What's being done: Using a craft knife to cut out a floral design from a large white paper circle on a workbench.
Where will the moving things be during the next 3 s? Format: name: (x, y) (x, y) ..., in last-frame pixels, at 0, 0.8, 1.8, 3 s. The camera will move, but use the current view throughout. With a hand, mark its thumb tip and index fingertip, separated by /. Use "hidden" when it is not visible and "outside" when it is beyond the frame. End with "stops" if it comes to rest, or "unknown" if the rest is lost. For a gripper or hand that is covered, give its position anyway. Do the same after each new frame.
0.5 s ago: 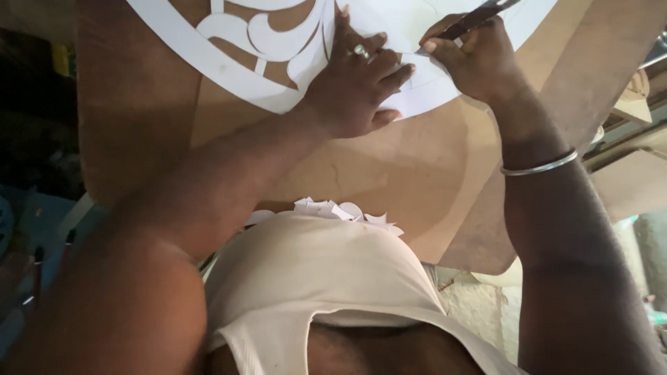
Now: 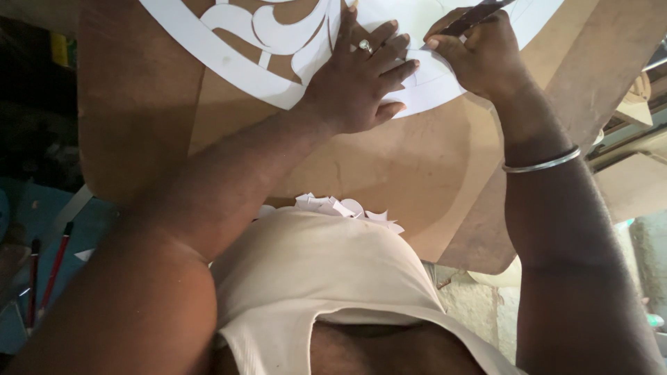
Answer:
dark-handled craft knife: (466, 22) (450, 27) (457, 26) (472, 31)
right hand: (428, 41)/(433, 42) (420, 46)/(429, 42) (433, 48)/(442, 39) (443, 50)/(449, 46)

